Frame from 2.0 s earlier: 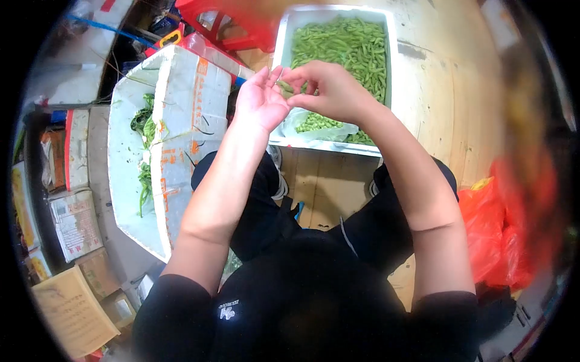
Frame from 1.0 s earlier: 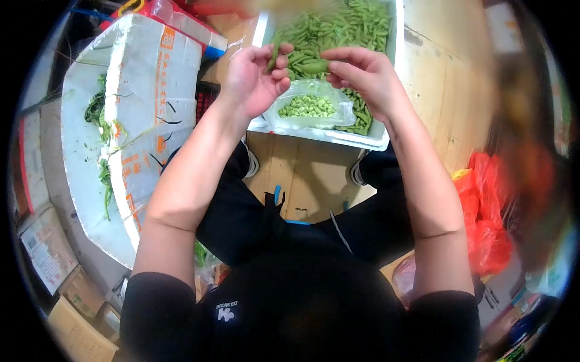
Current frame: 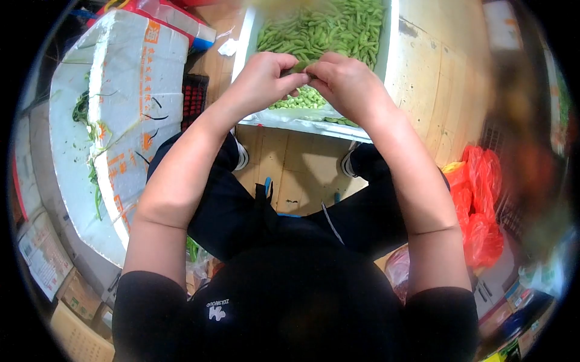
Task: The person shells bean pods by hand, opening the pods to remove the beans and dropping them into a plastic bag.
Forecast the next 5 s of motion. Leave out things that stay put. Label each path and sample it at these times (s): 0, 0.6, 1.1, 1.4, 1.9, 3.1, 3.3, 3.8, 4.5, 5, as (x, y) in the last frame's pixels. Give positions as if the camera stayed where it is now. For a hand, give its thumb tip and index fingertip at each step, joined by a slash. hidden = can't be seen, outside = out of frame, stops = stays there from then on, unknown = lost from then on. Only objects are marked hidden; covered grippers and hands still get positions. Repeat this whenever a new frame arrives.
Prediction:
green bean pod: (304, 69) (302, 59) (296, 50) (290, 58) (299, 49) (302, 54) (304, 55) (302, 50) (218, 41) (71, 114)
green bean pod: (292, 53) (282, 46) (275, 35) (274, 41) hidden (277, 49) (281, 50) (277, 48) hidden hidden
left hand: (306, 78)/(298, 81) (295, 54)/(300, 59) (291, 39)/(297, 41) (286, 43)/(300, 42) (305, 60)/(307, 45) (299, 55)/(301, 52) (303, 57)/(305, 55) (292, 51)/(298, 50) (213, 22)/(219, 24) (63, 105)/(62, 103)
right hand: (318, 79)/(317, 76) (310, 65)/(314, 61) (330, 25)/(325, 23) (355, 19)/(344, 15) (312, 46)/(307, 41) (314, 53)/(308, 43) (315, 57)/(311, 45) (317, 44)/(319, 38) (306, 87)/(307, 86) (323, 52)/(327, 50)

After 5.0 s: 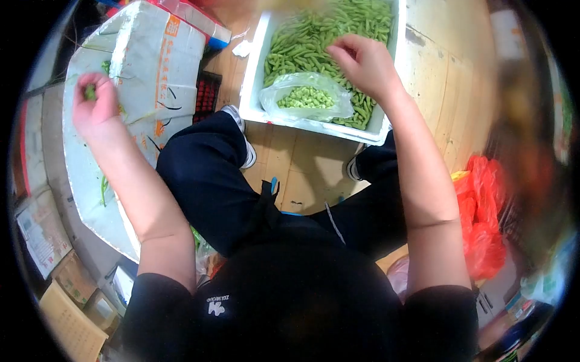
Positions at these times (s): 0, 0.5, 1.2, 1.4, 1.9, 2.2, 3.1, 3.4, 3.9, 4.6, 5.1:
green bean pod: hidden (268, 50) (286, 43) (284, 44) (273, 33) (288, 43) (297, 45) (294, 43) (290, 43) (292, 48) (287, 60)
green bean pod: hidden (276, 48) (308, 45) (307, 41) (293, 31) (310, 42) (312, 46) (308, 48) (308, 43) (310, 49) (278, 48)
left hand: (82, 82)/(82, 81) (266, 32)/(281, 30) (306, 49)/(308, 41) (302, 46)/(304, 41) (285, 33)/(290, 30) (307, 48)/(310, 39) (305, 50)/(311, 43) (301, 50)/(306, 47) (299, 45)/(307, 46) (307, 51)/(309, 51) (290, 48)/(293, 50)
right hand: (331, 50)/(335, 49) (316, 53)/(311, 44) (316, 45)/(317, 43) (315, 43)/(316, 42) (324, 39)/(322, 34) (317, 43)/(315, 39) (323, 50)/(314, 38) (315, 54)/(309, 41) (316, 48)/(314, 35) (317, 48)/(310, 44) (325, 44)/(317, 46)

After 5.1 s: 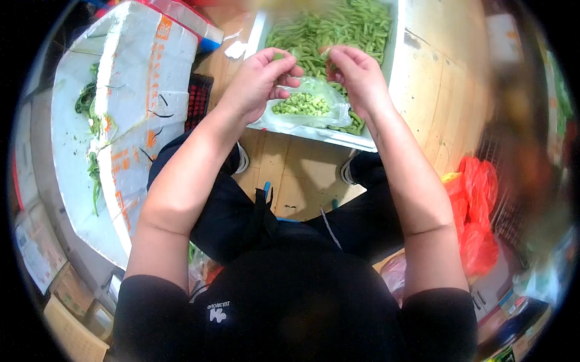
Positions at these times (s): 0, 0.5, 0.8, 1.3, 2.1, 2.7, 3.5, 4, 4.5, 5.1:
green bean pod: (289, 71) (284, 82) (281, 89) hidden hidden hidden hidden hidden hidden hidden
left hand: (293, 58)/(295, 59) (285, 57)/(288, 60) (292, 64)/(298, 66) (188, 32)/(202, 29) (76, 107)/(79, 98) (72, 107)/(76, 104) (236, 78)/(248, 64) (270, 115)/(279, 111) (288, 83)/(296, 50) (314, 65)/(316, 63)
right hand: (329, 54)/(320, 55) (315, 82)/(310, 76) (308, 70)/(297, 62) (327, 81)/(324, 78) (331, 98)/(326, 95) (338, 82)/(337, 79) (330, 115)/(316, 105) (337, 146)/(331, 140) (317, 74)/(303, 52) (329, 67)/(324, 55)

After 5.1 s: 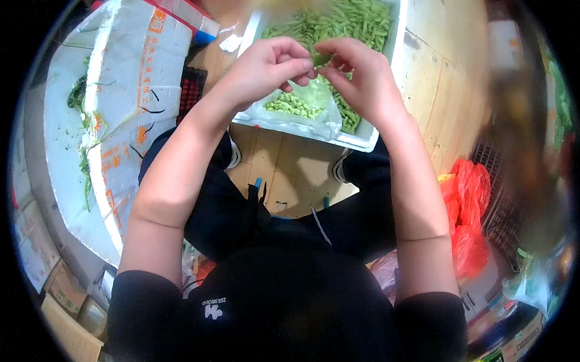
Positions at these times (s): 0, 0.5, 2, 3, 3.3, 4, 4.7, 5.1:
green bean pod: (321, 61) (313, 72) (314, 61) (311, 51) (314, 53) (314, 60) (323, 62) (316, 59)
left hand: (309, 65)/(312, 62) (304, 79)/(304, 68) (309, 53)/(317, 61) (306, 60)/(313, 52) (309, 63)/(311, 54) (312, 73)/(311, 63) (314, 70)/(320, 63) (305, 60)/(314, 62)
right hand: (326, 68)/(321, 55) (324, 79)/(321, 70) (339, 46)/(330, 37) (322, 52)/(313, 45) (324, 54)/(315, 48) (323, 65)/(318, 60) (330, 62)/(329, 61) (324, 62)/(319, 50)

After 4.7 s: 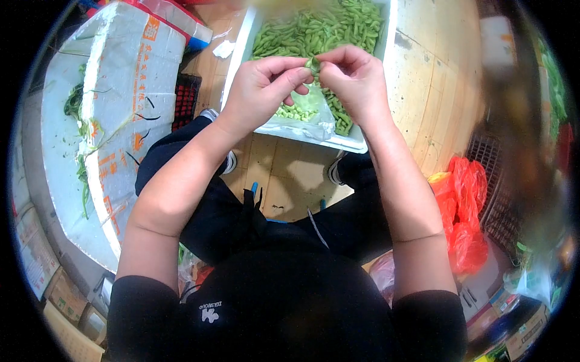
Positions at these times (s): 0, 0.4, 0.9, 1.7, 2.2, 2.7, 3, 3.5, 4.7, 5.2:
green bean pod: (313, 65) (305, 63) (301, 66) (302, 57) (175, 55) hidden hidden hidden hidden hidden
green bean pod: hidden hidden hidden hidden hidden hidden hidden (247, 75) (308, 56) (309, 64)
left hand: (303, 73)/(310, 66) (295, 63)/(304, 66) (297, 70)/(301, 72) (287, 58)/(293, 59) (168, 38)/(176, 34) (53, 174)/(55, 176) (52, 181)/(52, 159) (251, 58)/(260, 48) (305, 72)/(309, 58) (310, 79)/(309, 71)
right hand: (320, 65)/(319, 64) (314, 66)/(308, 54) (308, 70)/(307, 64) (316, 52)/(309, 49) (326, 56)/(318, 54) (313, 85)/(312, 78) (306, 116)/(305, 112) (298, 89)/(296, 86) (315, 65)/(314, 54) (314, 74)/(313, 62)

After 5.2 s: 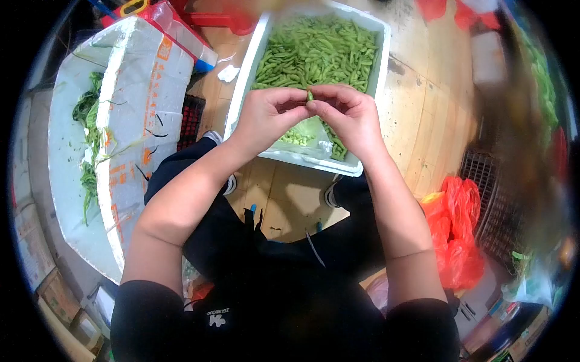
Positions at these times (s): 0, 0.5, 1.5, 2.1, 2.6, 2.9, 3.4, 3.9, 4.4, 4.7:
green bean pod: (309, 96) (309, 98) (308, 108) (309, 108) (310, 110) (310, 110) (339, 89) (364, 81) (393, 77) (417, 85)
crumpled translucent grey plastic bag: hidden hidden (296, 85) (296, 85) (296, 85) (296, 85) (296, 85) (296, 85) (297, 84) (81, 96)
left hand: (309, 109)/(308, 102) (307, 111)/(307, 105) (307, 119)/(306, 114) (308, 116)/(309, 112) (306, 115)/(310, 111) (306, 114)/(311, 111) (308, 102)/(317, 60) (300, 79)/(312, 48) (277, 78)/(281, 73) (62, 135)/(62, 126)
right hand: (313, 104)/(312, 94) (317, 105)/(311, 98) (314, 113)/(313, 109) (315, 110)/(312, 108) (316, 110)/(313, 109) (319, 109)/(315, 107) (351, 86)/(346, 78) (373, 83)/(365, 73) (406, 79)/(400, 67) (437, 87)/(431, 74)

